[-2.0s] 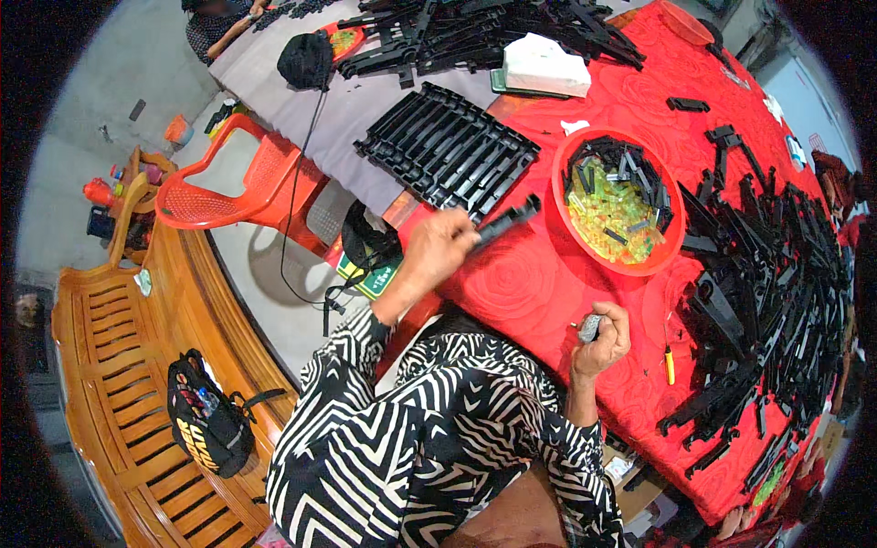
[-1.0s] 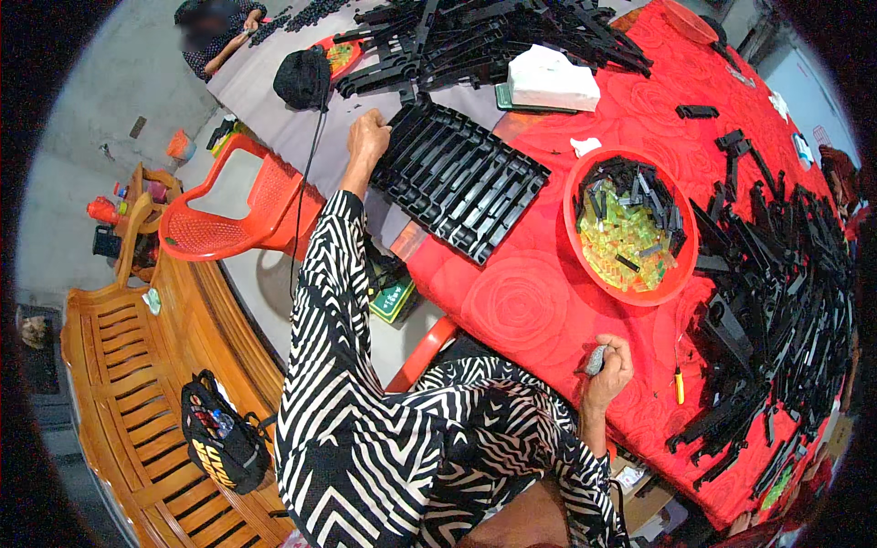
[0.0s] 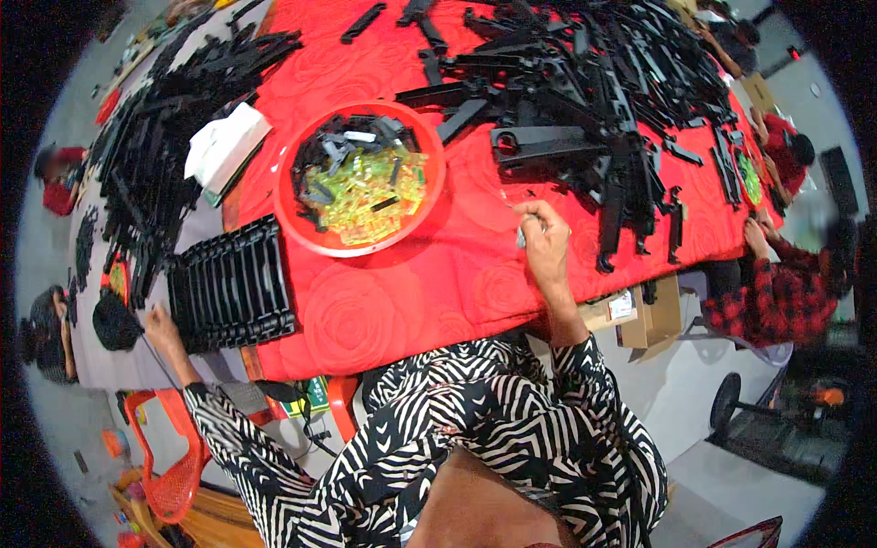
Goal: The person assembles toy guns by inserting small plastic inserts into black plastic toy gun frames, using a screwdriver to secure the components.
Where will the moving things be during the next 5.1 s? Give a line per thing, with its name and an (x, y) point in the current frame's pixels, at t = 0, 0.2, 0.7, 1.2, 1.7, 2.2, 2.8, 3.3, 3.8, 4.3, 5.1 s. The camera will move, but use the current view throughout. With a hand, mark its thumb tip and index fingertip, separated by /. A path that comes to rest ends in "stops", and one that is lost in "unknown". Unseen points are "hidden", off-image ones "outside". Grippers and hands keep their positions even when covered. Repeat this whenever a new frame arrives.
black plastic toy gun slide: (611, 208) (611, 208) (616, 212) (453, 262) (410, 283) (414, 282) (415, 281) (407, 284) (399, 286) (412, 282) (415, 282)
screwdriver with grey wrapped handle: (522, 237) (617, 222) hidden hidden hidden hidden hidden hidden hidden (444, 284) hidden
small translucent yellow-green insert: hidden hidden hidden hidden hidden hidden hidden hidden (380, 250) (423, 309) (415, 277)
left hand: (156, 303)/(154, 312) (147, 308)/(145, 312) (309, 307)/(308, 302) (382, 314)/(371, 305) (403, 297)/(385, 270) (406, 301)/(388, 280) (409, 298)/(389, 278) unknown
right hand: (523, 219)/(513, 214) (612, 210)/(622, 205) (608, 229)/(622, 230) (485, 277)/(487, 252) (443, 273)/(444, 252) (437, 201)/(433, 190) (401, 201)/(398, 193) (379, 227)/(387, 217) (393, 244)/(400, 232) (433, 310)/(435, 300) (432, 270)/(442, 269)

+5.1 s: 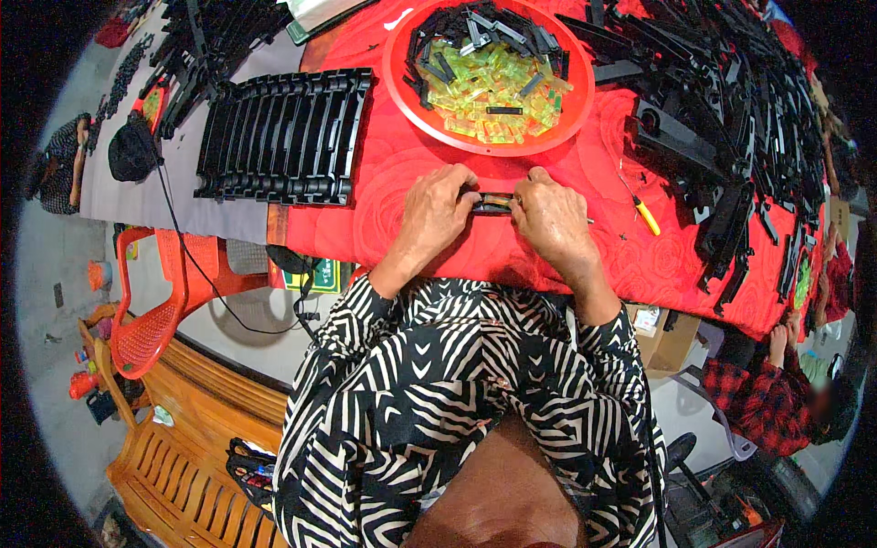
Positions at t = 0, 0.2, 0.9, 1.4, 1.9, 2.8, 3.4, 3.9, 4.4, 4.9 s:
screwdriver with grey wrapped handle: hidden hidden (571, 204) hidden hidden hidden hidden hidden (564, 218) (552, 223)
left hand: (474, 194)/(469, 185) (482, 197)/(473, 188) (488, 197)/(471, 192) (498, 199)/(475, 195) (496, 201)/(477, 191) (472, 209)/(469, 202) (477, 212)/(469, 207) (476, 215)/(468, 198) (478, 231)/(486, 211) (476, 232)/(487, 213)
right hand: (516, 200)/(526, 204) (516, 199)/(522, 202) (558, 181)/(553, 172) (519, 217)/(514, 196) (517, 215)/(514, 198) (515, 212)/(512, 200) (510, 213)/(507, 200) (503, 226)/(500, 212) (533, 208)/(526, 196) (516, 231)/(504, 213)

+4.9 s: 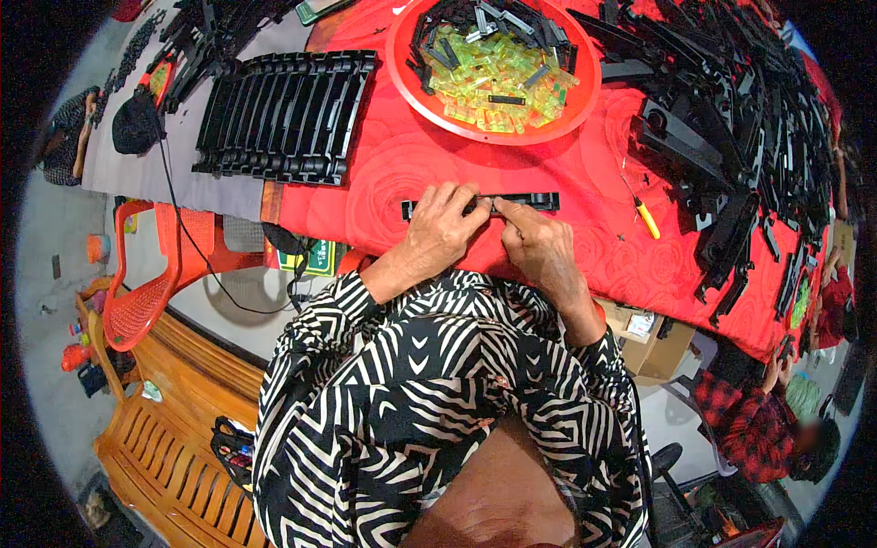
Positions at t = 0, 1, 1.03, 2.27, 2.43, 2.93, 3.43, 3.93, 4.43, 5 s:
screwdriver with grey wrapped handle: (550, 217) (525, 225) (526, 226) (529, 212) (524, 208) (538, 204) (554, 200) (573, 195) (519, 193) (513, 195)
left hand: (472, 221)/(485, 203) (458, 194)/(452, 176) (461, 197)/(454, 177) (477, 217)/(468, 213) (473, 217)/(461, 213) (472, 208)/(463, 202) (474, 199)/(463, 191) (465, 225)/(468, 195) (473, 216)/(490, 195) (476, 216)/(484, 201)
right hand: (513, 223)/(502, 203) (507, 212)/(503, 201) (507, 212)/(503, 201) (508, 206)/(508, 206) (502, 205)/(510, 206) (500, 204)/(519, 202) (497, 187)/(516, 190) (599, 167)/(568, 145) (538, 178)/(516, 159) (534, 173)/(513, 162)

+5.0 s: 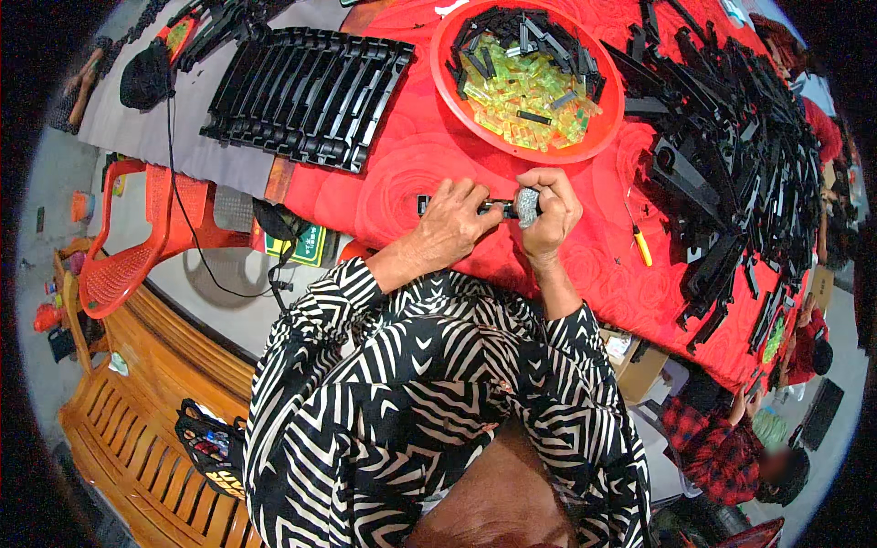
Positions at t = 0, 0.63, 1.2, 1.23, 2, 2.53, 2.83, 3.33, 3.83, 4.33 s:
black plastic toy gun slide: (493, 208) (494, 206) (501, 200) (505, 198) (502, 218) (480, 228) (475, 238) (473, 211) (496, 195) (505, 207)
screwdriver with grey wrapped handle: (526, 207) (516, 213) (579, 255) (575, 258) (530, 251) (498, 246) (492, 253) (518, 258) (625, 288) (588, 221)
small translucent yellow-green insert: hidden hidden hidden hidden (502, 229) (492, 229) (486, 229) (475, 230) (491, 216) (505, 204)
left hand: (485, 222)/(494, 209) (489, 219)/(493, 208) (473, 223)/(486, 194) (477, 227)/(490, 196) (490, 231)/(488, 202) (484, 232)/(479, 204) (475, 239)/(473, 215) (477, 206)/(472, 185) (513, 212)/(524, 192) (487, 222)/(495, 203)
right hand: (550, 189)/(530, 176) (535, 198)/(514, 186) (598, 231)/(593, 223) (595, 235)/(591, 228) (496, 237)/(500, 225) (481, 252)/(487, 234) (478, 260)/(482, 246) (530, 246)/(518, 247) (657, 288)/(640, 261) (608, 213)/(595, 183)

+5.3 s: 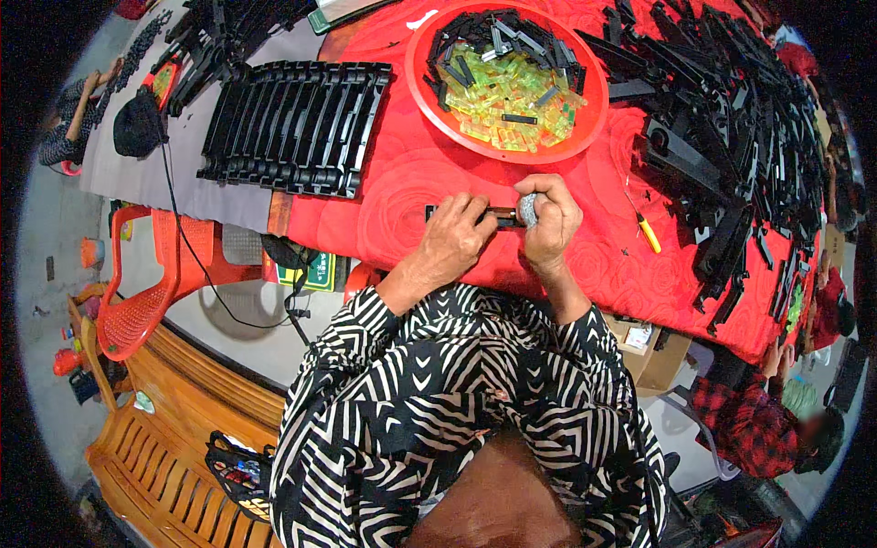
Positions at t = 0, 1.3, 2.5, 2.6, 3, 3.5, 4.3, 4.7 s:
screwdriver with grey wrapped handle: (529, 210) (489, 198) (542, 207) (525, 200) (512, 205) (494, 220) (491, 208) (584, 254)
left hand: (483, 231)/(487, 219) (477, 223)/(473, 199) (468, 227)/(469, 197) (468, 227)/(467, 198) (472, 229)/(470, 199) (486, 220)/(481, 203) (480, 212)/(476, 197) (465, 231)/(474, 203)
right hand: (543, 200)/(520, 189) (494, 185)/(476, 185) (567, 185)/(541, 163) (548, 177)/(521, 160) (529, 185)/(500, 175) (509, 195)/(487, 192) (503, 188)/(479, 184) (604, 233)/(596, 221)

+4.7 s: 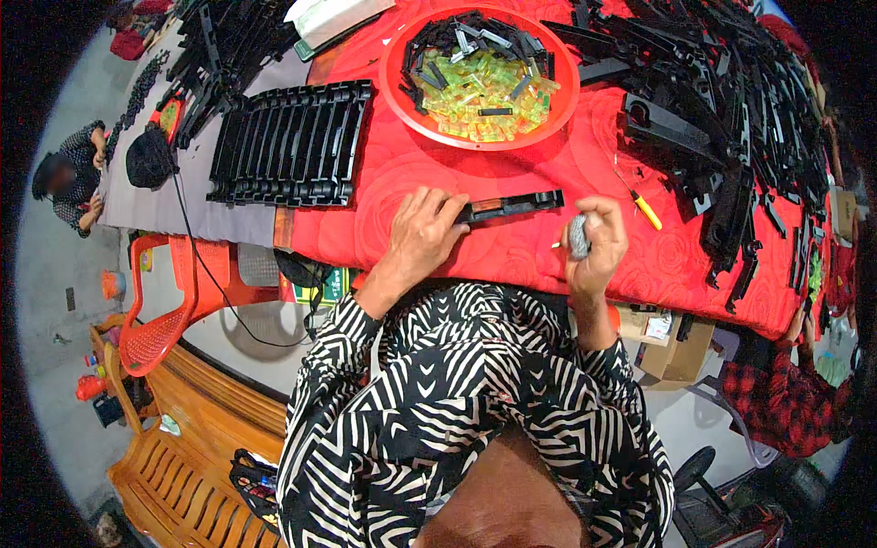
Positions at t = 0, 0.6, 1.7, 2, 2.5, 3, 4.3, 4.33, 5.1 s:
black plastic toy gun slide: (489, 208) (514, 249) (511, 245) (526, 262) (516, 265) (512, 265) (530, 283) (531, 285) (572, 334)
screwdriver with grey wrapped handle: (578, 237) hidden (508, 226) (529, 228) (540, 234) (555, 237) (583, 251) (585, 255) (630, 325)
small translucent yellow-green insert: (486, 205) (511, 244) (516, 255) (517, 258) (523, 264) (501, 260) (523, 273) (525, 275) (568, 311)
left hand: (460, 229)/(464, 200) (496, 272)/(487, 242) (494, 282)/(496, 247) (505, 298)/(504, 249) (489, 287)/(477, 251) (484, 282)/(469, 238) (499, 299)/(493, 252) (499, 301)/(493, 253) (536, 315)/(543, 270)
right hand: (595, 213)/(586, 202) (551, 228)/(532, 216) (515, 243)/(521, 217) (578, 266)/(544, 212) (568, 274)/(551, 233) (520, 277)/(540, 249) (533, 324)/(564, 263) (538, 334)/(572, 273) (531, 382)/(610, 342)

